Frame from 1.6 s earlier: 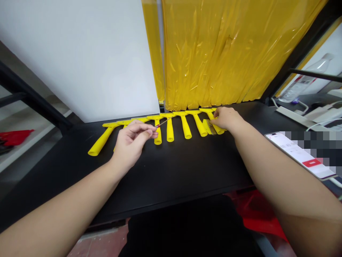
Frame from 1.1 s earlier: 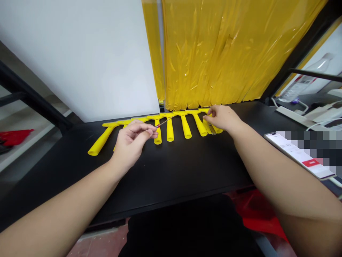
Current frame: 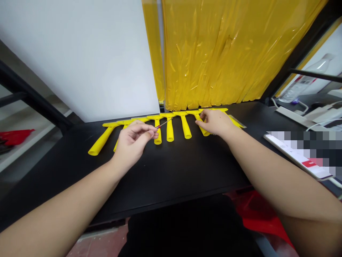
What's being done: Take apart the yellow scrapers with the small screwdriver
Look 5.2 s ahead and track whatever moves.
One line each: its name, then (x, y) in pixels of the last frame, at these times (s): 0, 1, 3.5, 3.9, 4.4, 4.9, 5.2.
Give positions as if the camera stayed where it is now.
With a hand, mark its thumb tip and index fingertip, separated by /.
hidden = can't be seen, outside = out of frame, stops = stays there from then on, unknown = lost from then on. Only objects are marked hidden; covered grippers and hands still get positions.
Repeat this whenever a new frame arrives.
small screwdriver: (159, 126) (157, 127) (181, 148) (182, 165) (212, 146) (180, 126) (183, 132)
yellow scraper: (185, 124) (182, 117) (155, 166) (157, 181) (161, 177) (168, 169) (168, 167)
left hand: (154, 132)/(156, 131) (160, 132)/(150, 131) (175, 160)/(176, 159) (174, 188)/(188, 167) (160, 189)/(192, 170) (163, 176)/(185, 169) (166, 172)/(179, 169)
right hand: (196, 122)/(200, 120) (186, 123)/(190, 119) (197, 196)/(181, 178) (190, 171)/(178, 162) (201, 151)/(205, 152) (178, 127)/(178, 113) (183, 134)/(180, 122)

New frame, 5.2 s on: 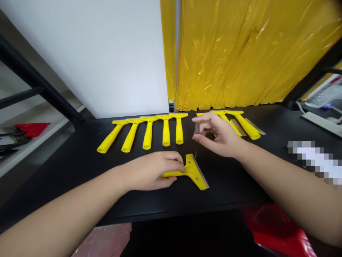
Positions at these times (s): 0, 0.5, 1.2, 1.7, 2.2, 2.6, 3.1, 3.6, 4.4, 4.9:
small screwdriver: (197, 136) (202, 133) (200, 139) (200, 141) (200, 140) (201, 144) (203, 145) (201, 144) stops
small metal screw: (190, 162) (195, 164) (196, 162) (195, 162) (195, 161) (196, 162) (199, 165) (196, 162) stops
right hand: (195, 137)/(194, 124) (199, 134)/(202, 121) (199, 137)/(204, 125) (199, 140)/(205, 128) (199, 140)/(204, 129) (200, 139)/(205, 133) (204, 137)/(198, 137) (202, 126)/(203, 133) (199, 121)/(202, 130) (200, 124)/(202, 130)

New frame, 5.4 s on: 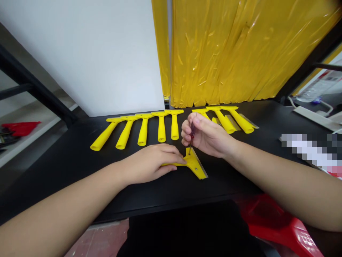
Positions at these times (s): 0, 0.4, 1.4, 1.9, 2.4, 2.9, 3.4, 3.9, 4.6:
small screwdriver: (192, 136) (191, 138) (204, 132) (204, 141) (203, 152) (198, 147) (205, 147) (206, 144) (198, 146)
small metal screw: (196, 169) (195, 168) (193, 166) (193, 162) (193, 163) (193, 164) hidden hidden (194, 163)
right hand: (191, 118)/(194, 125) (191, 119)/(193, 126) (209, 101)/(207, 126) (206, 122)/(206, 140) (201, 160)/(211, 149) (201, 138)/(193, 150) (200, 130)/(203, 149) (204, 127)/(202, 144) (199, 133)/(200, 142)

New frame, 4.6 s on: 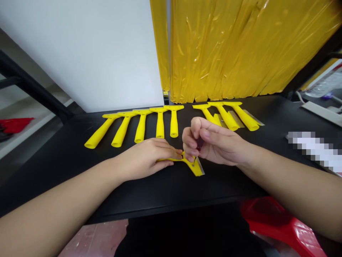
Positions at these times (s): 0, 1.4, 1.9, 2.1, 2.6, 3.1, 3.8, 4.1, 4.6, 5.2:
small screwdriver: (199, 146) (199, 126) (199, 127) (199, 129) (201, 131) (204, 131) (210, 115) (208, 131) (208, 135) (211, 138)
yellow scraper: (176, 158) (178, 157) (178, 157) (179, 158) (181, 157) (182, 158) (182, 153) stops
metal blade with yellow clamp plate: (201, 166) (199, 159) (200, 160) (200, 160) (202, 161) (204, 162) (203, 155) (205, 156) (206, 153) (206, 147)
small metal screw: hidden (188, 148) (189, 150) (189, 150) (190, 150) (192, 151) (192, 147) (193, 146) (193, 142) (193, 142)
small metal screw: (193, 166) (193, 165) (194, 165) (195, 165) (196, 166) (198, 166) (198, 161) (200, 161) (200, 158) (198, 159)
left hand: (174, 164)/(184, 163) (174, 163)/(186, 161) (176, 163)/(187, 162) (177, 163)/(189, 162) (177, 164)/(190, 162) (175, 163)/(190, 162) (175, 160)/(187, 157) (176, 159)/(187, 155) stops
right hand: (199, 132)/(201, 141) (203, 104)/(205, 117) (200, 111)/(204, 119) (199, 112)/(204, 120) (201, 107)/(194, 125) (204, 105)/(199, 125) (196, 120)/(204, 122) (199, 141)/(200, 138) (200, 152)/(199, 141) (210, 149)/(205, 142)

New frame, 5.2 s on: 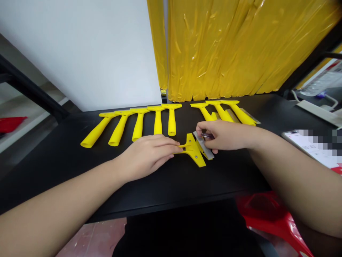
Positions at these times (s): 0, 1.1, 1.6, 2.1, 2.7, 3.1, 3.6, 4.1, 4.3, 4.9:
small screwdriver: (208, 136) (209, 132) (206, 131) (205, 130) (218, 140) (226, 145) (236, 152) (248, 152) stops
yellow scraper: (178, 149) (181, 150) (178, 152) (179, 153) (169, 139) (167, 139) (166, 141) (168, 141) stops
metal blade with yellow clamp plate: (204, 146) (207, 152) (207, 152) (207, 152) (207, 152) (207, 152) (207, 152) (200, 143) (199, 137) hidden
left hand: (173, 155)/(183, 152) (173, 154)/(184, 150) (173, 151)/(185, 151) (174, 159)/(185, 154) (165, 145)/(174, 133) (165, 143)/(174, 135) (167, 141)/(177, 143) (167, 142)/(178, 143) (167, 143)/(178, 145) (167, 147)/(179, 149)
right hand: (208, 147)/(203, 141) (205, 145)/(191, 140) (199, 140)/(189, 135) (193, 142)/(193, 137) (207, 132)/(204, 133) (194, 154)/(198, 135) (237, 147)/(234, 148) (199, 185)/(182, 165) (195, 172)/(181, 151) (185, 134)/(179, 127)

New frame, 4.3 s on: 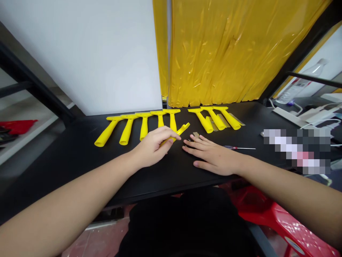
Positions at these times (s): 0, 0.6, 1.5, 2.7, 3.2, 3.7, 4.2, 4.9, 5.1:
yellow scraper: (173, 138) (174, 138) (174, 133) (175, 134) (175, 134) (169, 136) (177, 126) (186, 122) (186, 122)
metal blade with yellow clamp plate: (196, 136) hidden hidden (199, 125) (197, 125) (201, 125) (201, 125) hidden hidden
left hand: (172, 140)/(180, 141) (172, 143)/(181, 144) (171, 140)/(178, 140) (171, 140)/(179, 141) (171, 140)/(178, 141) (171, 133)/(177, 124) (174, 133)/(174, 123) (175, 143)/(182, 143) (176, 144)/(182, 144)
right hand: (194, 164)/(182, 148) (184, 135)/(178, 129) (188, 133)/(184, 132) (200, 122)/(192, 122) (203, 130)/(195, 127) (189, 131)/(188, 128) (180, 140)/(180, 129) (185, 128)/(183, 123) (184, 127)/(183, 124)

